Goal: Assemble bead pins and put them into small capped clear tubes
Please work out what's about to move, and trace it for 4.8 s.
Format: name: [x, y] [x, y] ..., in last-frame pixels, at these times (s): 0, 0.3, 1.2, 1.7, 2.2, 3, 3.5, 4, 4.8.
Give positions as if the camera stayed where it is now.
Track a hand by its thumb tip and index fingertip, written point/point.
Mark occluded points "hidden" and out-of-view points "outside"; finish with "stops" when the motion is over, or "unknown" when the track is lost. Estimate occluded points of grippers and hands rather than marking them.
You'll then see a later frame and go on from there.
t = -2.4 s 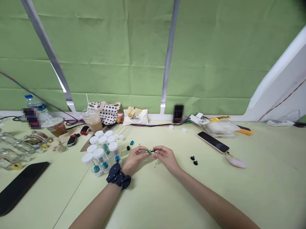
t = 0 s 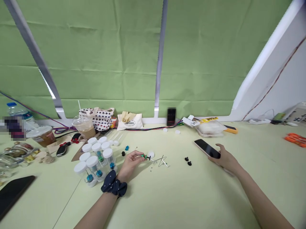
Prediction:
pink-cased phone with fluffy charm: [207, 149] [220, 187] [225, 195] stops
right hand: [209, 154]/[216, 144] [222, 192]/[224, 171] [151, 162]/[152, 159] [153, 158]/[152, 160] [151, 161]/[151, 158] stops

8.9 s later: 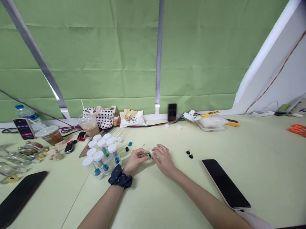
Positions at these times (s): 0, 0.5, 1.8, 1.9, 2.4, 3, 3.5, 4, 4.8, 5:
green bead pin: [149, 155] [149, 155] [149, 155] [149, 154] [148, 153] [149, 154] [148, 154] [150, 155] [158, 149] [159, 148]
left hand: [150, 157]/[149, 154] [150, 158]/[149, 154] [149, 157]/[148, 153] [148, 156]/[147, 153] [148, 157]/[147, 153] [149, 157]/[147, 154] [149, 157]/[147, 154] [150, 156]/[149, 153] [134, 134]/[131, 130] [132, 136]/[131, 132]
right hand: [153, 156]/[152, 156] [154, 154]/[152, 158] [175, 156]/[177, 146] [157, 156]/[157, 150] [153, 153]/[152, 156] [152, 156]/[152, 155] [151, 156]/[151, 155] [151, 158]/[151, 156] [157, 151]/[156, 148] [158, 151]/[157, 148]

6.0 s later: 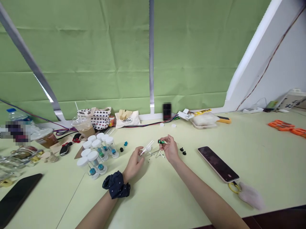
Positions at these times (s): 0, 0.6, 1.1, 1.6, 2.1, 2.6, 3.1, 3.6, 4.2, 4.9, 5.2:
green bead pin: [162, 142] [157, 148] [150, 154] [147, 155] [146, 162] [140, 155] [141, 156] [138, 153] [138, 153] [138, 156] [140, 159]
clear tube with white base: [146, 148] [147, 152] [150, 153] [148, 154] [148, 160] [143, 151] [145, 152] [142, 149] [141, 148] [143, 152] [145, 155]
left hand: [143, 157]/[145, 149] [141, 161]/[145, 153] [143, 163]/[146, 154] [143, 162]/[146, 154] [143, 167]/[148, 158] [139, 159]/[140, 151] [140, 161]/[142, 153] [139, 158]/[140, 151] [138, 157]/[138, 150] [138, 160]/[140, 152] [138, 164]/[142, 159]
right hand: [168, 136]/[164, 142] [161, 140]/[159, 145] [155, 147]/[154, 148] [158, 141]/[155, 145] [160, 141]/[151, 152] [161, 153]/[161, 155] [160, 139]/[160, 142] [154, 145]/[152, 143] [152, 150]/[149, 144] [152, 148]/[149, 145] [152, 153]/[148, 149]

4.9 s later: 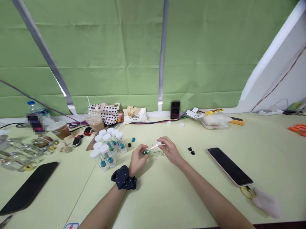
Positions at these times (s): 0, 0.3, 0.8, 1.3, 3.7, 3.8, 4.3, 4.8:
green bead pin: [146, 151] [148, 155] [147, 156] [148, 156] [122, 157] stops
clear tube with white base: [152, 148] [154, 152] [153, 152] [153, 152] [121, 155] stops
white tube cap: [159, 144] [161, 148] [160, 149] [159, 149] [118, 146] stops
left hand: [147, 155]/[149, 148] [147, 159]/[151, 155] [147, 160]/[150, 156] [146, 160]/[150, 157] [151, 162]/[152, 157] [148, 158]/[149, 153] [137, 150]/[137, 147] [136, 150]/[137, 147]
right hand: [161, 145]/[158, 141] [162, 150]/[158, 145] [162, 152]/[157, 147] [161, 151]/[156, 148] unknown

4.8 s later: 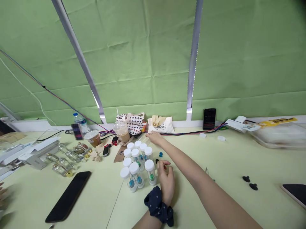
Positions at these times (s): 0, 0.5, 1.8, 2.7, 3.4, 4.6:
clear tube with white base: [145, 139] [160, 143] [178, 170] [179, 166] [178, 163] [185, 170]
black bead: [157, 161] [157, 161] [157, 161] [157, 161] hidden [170, 163]
left hand: [169, 169]/[170, 167] [172, 171]/[174, 168] [183, 170]/[180, 167] [180, 174]/[176, 159] [174, 165]/[171, 160] [175, 168]/[176, 163]
right hand: [152, 140]/[146, 138] [168, 146]/[166, 142] [205, 174]/[203, 173] [205, 176]/[203, 172] [210, 182]/[208, 178] [216, 174]/[211, 171]

